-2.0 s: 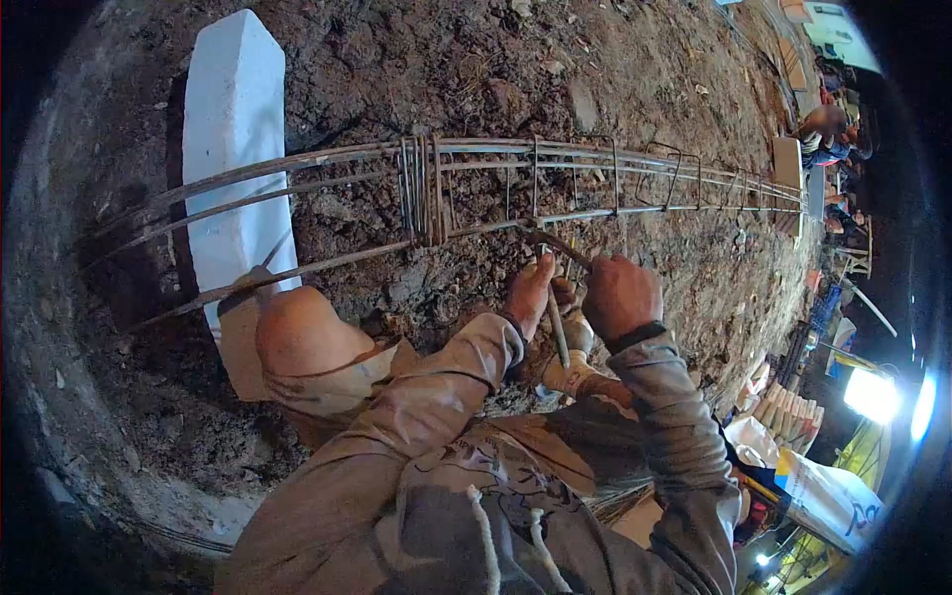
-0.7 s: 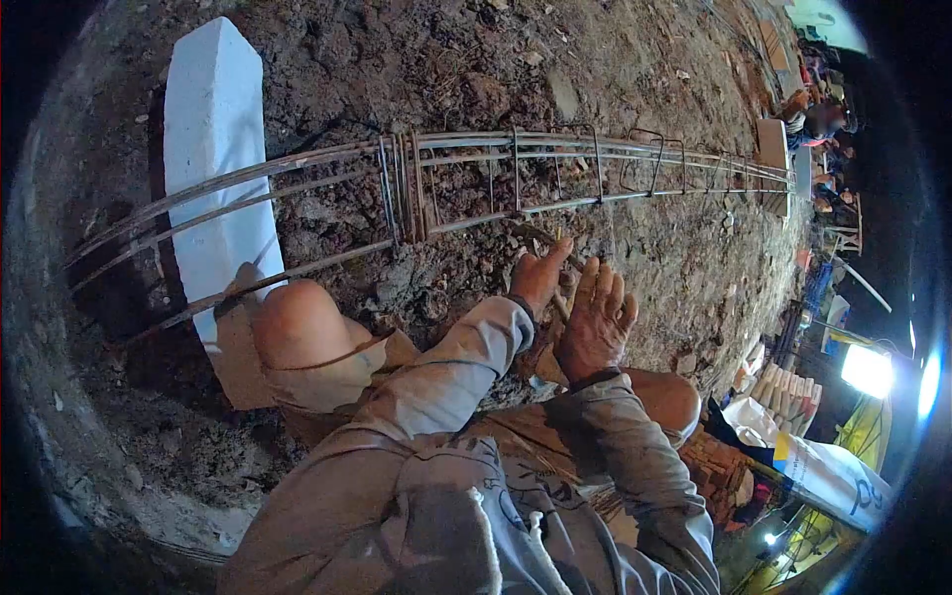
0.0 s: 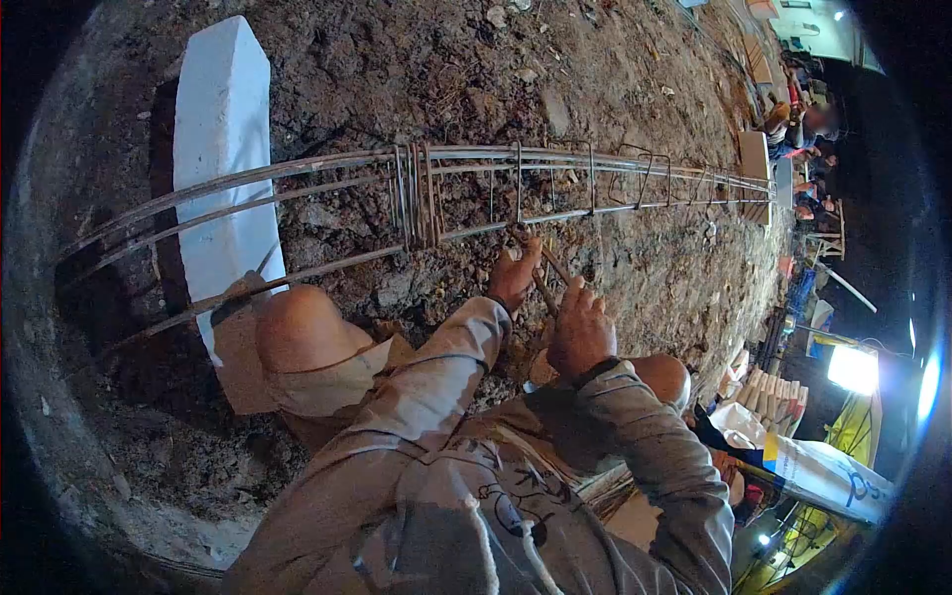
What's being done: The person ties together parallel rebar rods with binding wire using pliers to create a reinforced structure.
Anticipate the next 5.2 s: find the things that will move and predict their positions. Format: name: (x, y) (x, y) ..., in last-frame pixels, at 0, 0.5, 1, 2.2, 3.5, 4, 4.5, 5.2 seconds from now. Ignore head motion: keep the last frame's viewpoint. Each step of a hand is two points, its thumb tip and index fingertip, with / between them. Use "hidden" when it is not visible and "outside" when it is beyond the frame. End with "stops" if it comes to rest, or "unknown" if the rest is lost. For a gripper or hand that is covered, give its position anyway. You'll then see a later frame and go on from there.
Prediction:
long-handled steel pliers: (547, 271) (554, 261) (553, 261) (560, 252) (549, 281) (542, 278) (545, 287) (544, 297)
left hand: (532, 242)/(531, 249) (533, 243)/(527, 256) (503, 237)/(515, 234) (522, 254)/(516, 233) (549, 252)/(543, 241) (546, 241)/(535, 246) (540, 230)/(538, 256) (549, 243)/(551, 256)
right hand: (568, 325)/(587, 278) (584, 300)/(599, 256) (588, 304)/(598, 253) (599, 291)/(604, 241) (544, 328)/(570, 287) (526, 312)/(531, 324) (535, 314)/(544, 297) (524, 327)/(514, 337)

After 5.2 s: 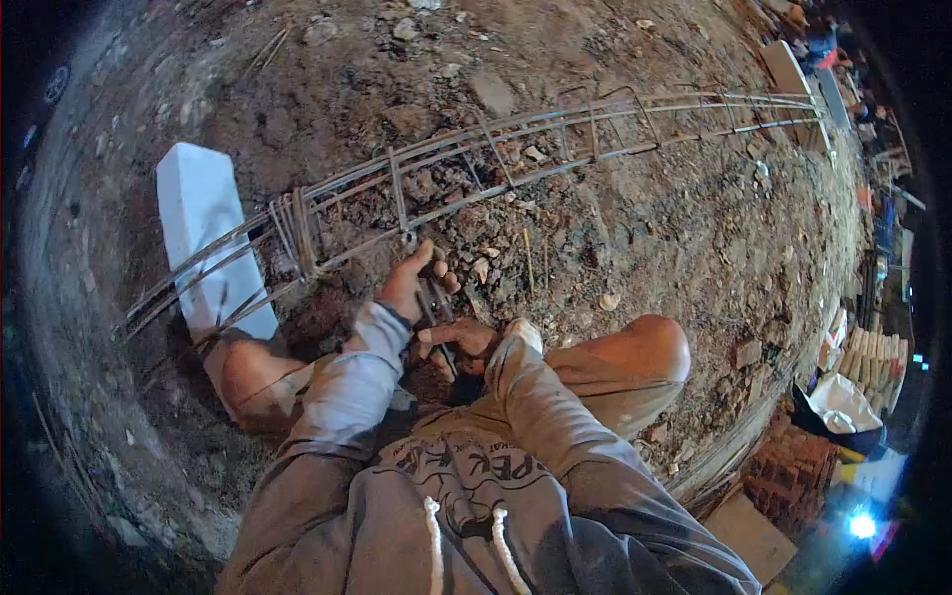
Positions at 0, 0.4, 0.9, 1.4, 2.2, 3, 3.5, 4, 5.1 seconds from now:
long-handled steel pliers: (433, 302) (435, 297) (433, 319) (455, 294) hidden (399, 332) stops
bunch of steel stirrups: (295, 234) (295, 234) (295, 234) (295, 234) (301, 225) (305, 229) (308, 228) (314, 225) (304, 228)
single rectangular steel stirrup: hidden hidden hidden hidden (318, 218) (302, 232) stops
left hand: (431, 242)/(446, 254) (412, 236)/(423, 255) (406, 273)/(401, 295) (395, 287)/(390, 297) (296, 232)/(295, 239) (308, 237)/(295, 227) (312, 229)/(306, 241) (315, 224)/(320, 221) (305, 232)/(308, 232)
right hand: (428, 338)/(430, 348) (430, 353)/(438, 358) (437, 328)/(422, 354) (456, 325)/(457, 311) (321, 243)/(327, 235) (311, 244)/(314, 249) (317, 242)/(324, 247) (314, 241)/(319, 244) (307, 219)/(308, 226)

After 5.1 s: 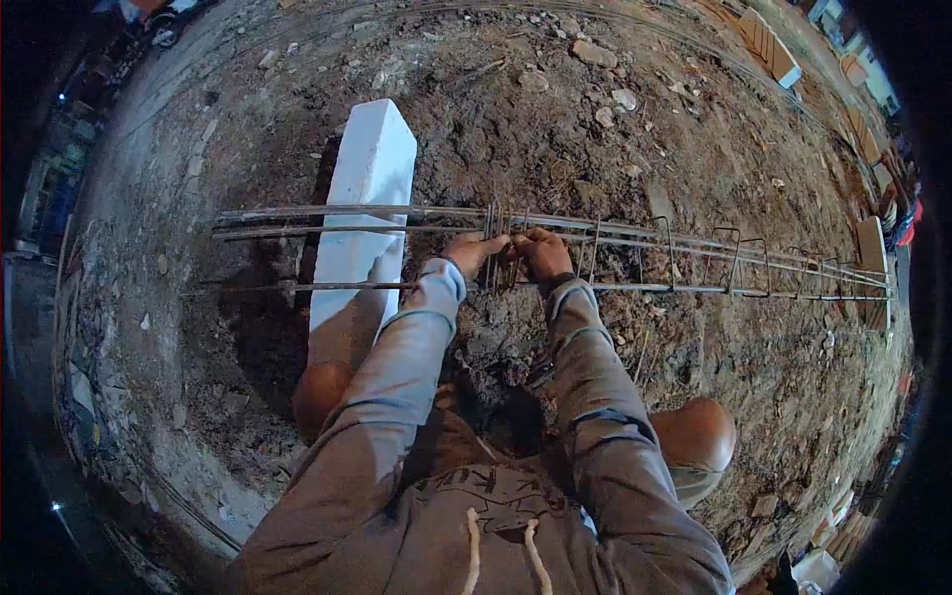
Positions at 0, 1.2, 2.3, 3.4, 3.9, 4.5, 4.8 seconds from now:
bunch of steel stirrups: (495, 242) (486, 244) (452, 245) (391, 240) stops
single rectangular steel stirrup: (513, 244) (548, 249) (517, 236) (497, 243) stops
thin binding wire: hidden hidden hidden hidden hidden (511, 299) (499, 281)
left hand: (507, 246)/(496, 248) (503, 238)/(498, 248) (462, 239)/(446, 244) (435, 222)/(411, 210) (491, 285)/(479, 263) (492, 281)/(481, 265) (496, 280)/(488, 255)
right hand: (519, 236)/(516, 242) (545, 231)/(550, 240) (517, 206)/(517, 214) (489, 227)/(496, 238) (524, 339)/(527, 335) (516, 298)/(509, 291) (517, 276)/(511, 266)

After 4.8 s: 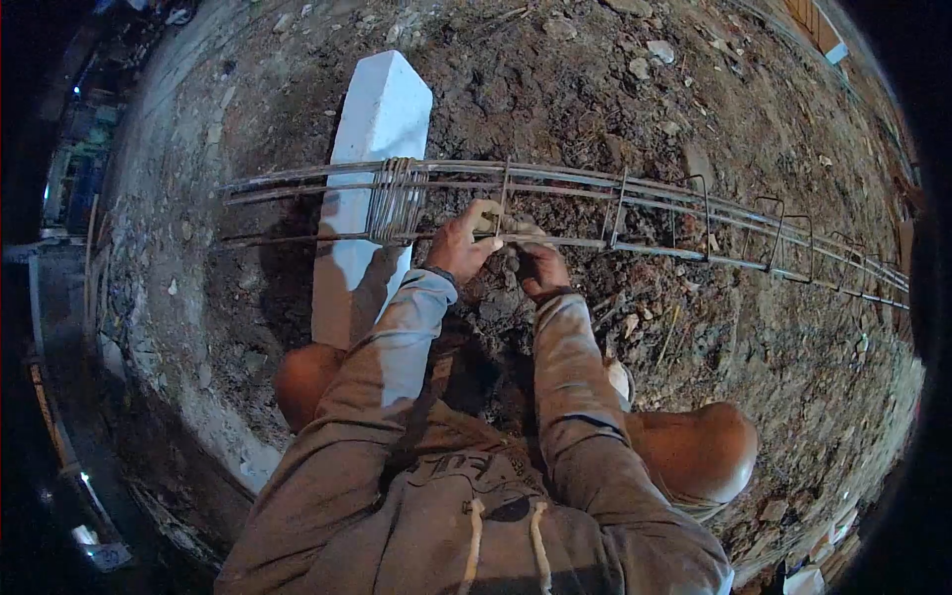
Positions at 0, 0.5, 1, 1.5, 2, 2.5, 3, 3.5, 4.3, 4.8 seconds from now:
long-handled steel pliers: (604, 308) (604, 308) (604, 308) (604, 308) (604, 308) (604, 308) (604, 308) (604, 308) (604, 308) (574, 316)
thin binding wire: (510, 242) (503, 246) (508, 241) (490, 249) (497, 240) (493, 244) (493, 237) (503, 258) (502, 261) (500, 252)
left hand: (502, 243)/(495, 214) (495, 242)/(499, 220) (512, 231)/(507, 220) (482, 256)/(488, 258) (507, 248)/(503, 238) (477, 237)/(488, 236) (472, 221)/(491, 224) (500, 241)/(509, 248) (491, 237)/(511, 247) (508, 247)/(497, 252)
right hand: (531, 237)/(525, 226) (505, 254)/(503, 247) (500, 254)/(505, 247) (494, 247)/(504, 250) (496, 241)/(503, 246) (499, 243)/(505, 247) (498, 239)/(504, 247) (495, 283)/(505, 287) (512, 282)/(500, 293) (588, 327)/(587, 309)

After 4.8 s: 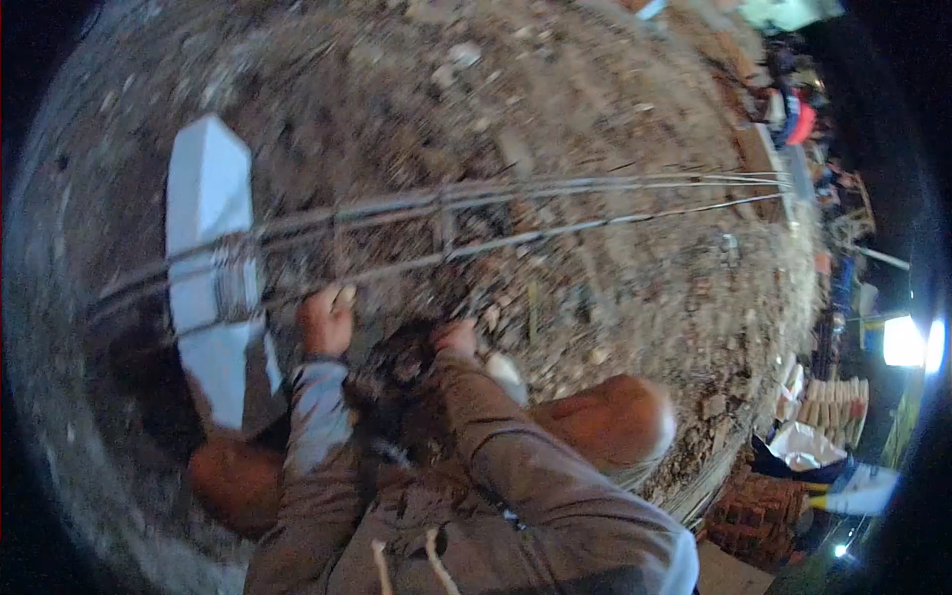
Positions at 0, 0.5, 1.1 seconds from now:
long-handled steel pliers: (433, 337) (394, 360) (371, 331)
left hand: (351, 290)/(342, 298) (335, 287)/(347, 304) (333, 296)/(336, 321)
right hand: (453, 333)/(446, 317) (393, 365)/(389, 370) (390, 360)/(382, 311)

